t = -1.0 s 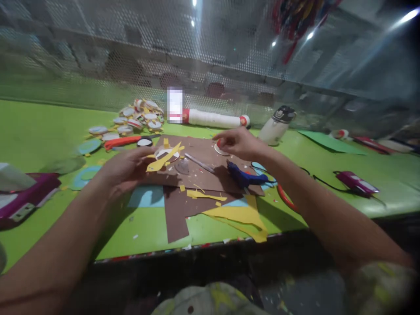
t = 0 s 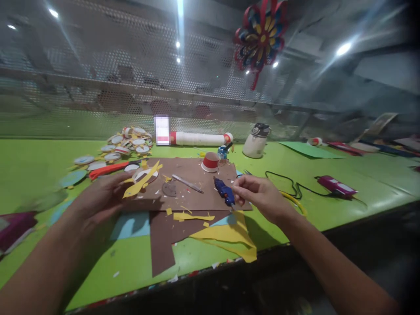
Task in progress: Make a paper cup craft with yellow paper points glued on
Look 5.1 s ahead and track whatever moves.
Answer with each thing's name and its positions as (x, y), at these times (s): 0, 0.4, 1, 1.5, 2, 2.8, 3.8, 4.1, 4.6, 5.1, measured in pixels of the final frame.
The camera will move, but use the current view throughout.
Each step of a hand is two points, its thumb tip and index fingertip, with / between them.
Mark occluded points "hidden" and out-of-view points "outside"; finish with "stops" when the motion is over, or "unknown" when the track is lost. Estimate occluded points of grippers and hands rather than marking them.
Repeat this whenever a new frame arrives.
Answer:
yellow paper turtle cutout on a cup base: (143, 179) (129, 172) (91, 163) (85, 167) (169, 190) (163, 201) stops
cut white paper cup bottom with red rim: (102, 206) (102, 206) (102, 206) (91, 202) (197, 187) (187, 195) (186, 200) (178, 197) (173, 203) (174, 192)
left hand: (138, 179)/(142, 171) (119, 169)/(122, 164) (69, 162)/(70, 159) (58, 165)/(64, 163) (161, 181)/(160, 184) (166, 187)/(163, 194) (191, 197)/(191, 191) (181, 201)/(177, 188) (183, 210)/(177, 190) (127, 217)/(128, 220)
right hand: (231, 190)/(235, 194) (197, 196)/(195, 195) (162, 188)/(172, 192) (98, 207)/(93, 187) (206, 197)/(194, 170) (194, 207)/(180, 181) (182, 217)/(176, 182) (186, 218)/(186, 183) (190, 214)/(179, 193) (180, 198)/(178, 186)

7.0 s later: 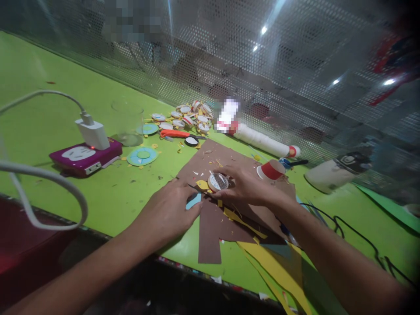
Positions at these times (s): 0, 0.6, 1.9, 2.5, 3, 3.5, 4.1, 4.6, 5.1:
yellow paper turtle cutout on a cup base: (210, 186) (220, 180) (261, 206) (260, 210) (259, 212) (259, 217) (262, 225) (256, 223) (261, 224)
cut white paper cup bottom with red rim: (218, 182) (234, 180) (308, 219) (307, 223) (310, 228) (307, 233) (303, 247) (290, 235) (297, 238)
left hand: (200, 200)/(198, 202) (216, 194)/(218, 186) (297, 232)/(284, 182) (288, 238)/(287, 187) (296, 244)/(295, 191) (294, 249)/(296, 206) (291, 248)/(294, 221) (286, 231)/(292, 222) (301, 240)/(307, 233)
right hand: (214, 194)/(212, 171) (231, 195)/(225, 168) (298, 257)/(301, 192) (299, 260)/(303, 197) (296, 265)/(303, 198) (294, 273)/(303, 204) (302, 292)/(296, 225) (301, 257)/(291, 216) (298, 254)/(293, 217)

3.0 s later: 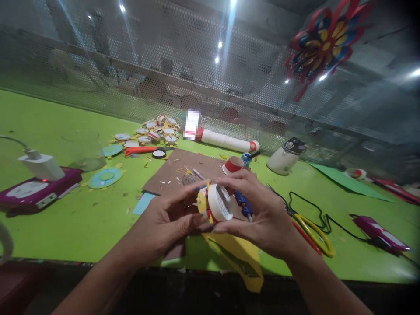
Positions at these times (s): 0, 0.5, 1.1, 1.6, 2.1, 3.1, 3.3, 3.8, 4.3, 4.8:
yellow paper turtle cutout on a cup base: (205, 202) (207, 208) (211, 217) (209, 216) (214, 216) (220, 217) (219, 220) (218, 223) (219, 225) (220, 227)
cut white paper cup bottom with red rim: (220, 203) (221, 207) (222, 218) (219, 213) (223, 214) (228, 210) (228, 213) (228, 216) (229, 218) (228, 221)
left hand: (208, 217)/(214, 180) (210, 220)/(219, 191) (215, 222)/(224, 202) (214, 211)/(225, 203) (220, 214)/(231, 208) (221, 202)/(233, 204) (219, 202)/(231, 209) (219, 206)/(231, 213) (220, 208)/(233, 214) (220, 210)/(236, 226)
right hand: (213, 231)/(214, 183) (213, 238)/(216, 188) (213, 248)/(213, 203) (227, 227)/(216, 198) (228, 226)/(220, 199) (232, 226)/(224, 203) (232, 227)/(225, 215) (232, 230)/(225, 215) (234, 233)/(227, 217) (231, 238)/(226, 214)

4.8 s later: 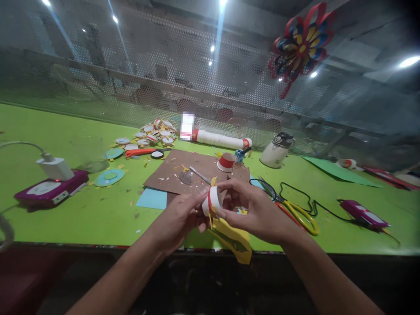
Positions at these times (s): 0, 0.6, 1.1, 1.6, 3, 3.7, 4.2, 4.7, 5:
left hand: (208, 192)/(222, 205) (206, 190)/(221, 204) (206, 188)/(219, 197) (209, 189)/(221, 198) (212, 192)/(218, 203) (203, 191)/(212, 201) (207, 196)/(216, 203) (213, 202)/(210, 199) (216, 201)/(212, 199)
right hand: (217, 213)/(213, 195) (214, 210)/(212, 197) (219, 209)/(210, 185) (221, 210)/(210, 193) (216, 216)/(212, 199) (225, 200)/(221, 189) (216, 207)/(214, 179) (217, 203)/(213, 175) (221, 192)/(217, 175)

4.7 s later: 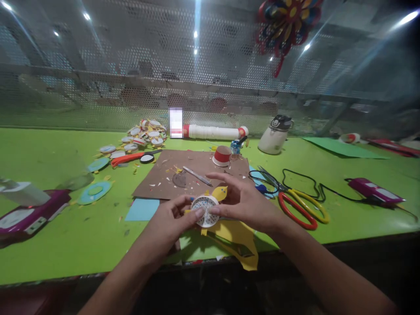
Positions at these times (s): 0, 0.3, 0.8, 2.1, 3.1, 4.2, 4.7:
yellow paper turtle cutout on a cup base: (206, 213) (206, 212) (211, 215) (211, 221) (214, 223) (218, 212) (209, 209)
cut white paper cup bottom with red rim: (205, 211) (205, 211) (212, 216) (216, 227) (215, 229) (219, 218) (210, 212)
left hand: (206, 209)/(204, 204) (209, 207)/(206, 203) (218, 214)/(212, 207) (216, 228)/(215, 218) (220, 232)/(209, 220) (225, 221)/(210, 210) (216, 212)/(208, 207)
right hand: (209, 212)/(204, 176) (214, 196)/(209, 176) (213, 196)/(207, 179) (209, 206)/(202, 191) (229, 228)/(226, 205) (256, 231)/(250, 201) (258, 218)/(254, 189)

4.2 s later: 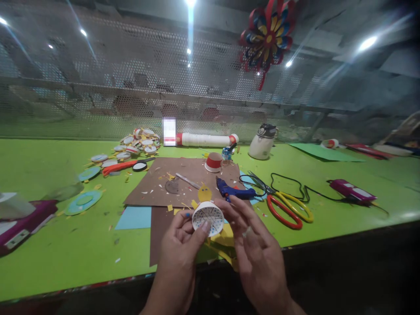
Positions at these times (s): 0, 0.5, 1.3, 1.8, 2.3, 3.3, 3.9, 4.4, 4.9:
yellow paper turtle cutout on a cup base: (207, 214) (199, 212) (189, 214) (189, 218) (188, 217) (187, 210) (184, 207) (187, 216) (189, 216)
cut white paper cup bottom with red rim: (208, 220) (200, 215) (189, 215) (191, 218) (190, 217) (189, 210) (185, 207) (188, 216) (191, 216)
left hand: (213, 222)/(201, 213) (204, 214)/(198, 210) (193, 214)/(190, 211) (195, 218)/(192, 212) (193, 216)/(192, 212) (191, 211)/(192, 200) (187, 210)/(187, 200) (191, 215)/(188, 202) (192, 215)/(188, 203)
right hand: (240, 229)/(235, 201) (242, 217)/(239, 191) (237, 239)/(234, 209) (213, 267)/(222, 222) (214, 222)/(222, 195) (206, 255)/(211, 217) (229, 246)/(239, 213) (213, 231)/(220, 195) (214, 232)/(221, 194)

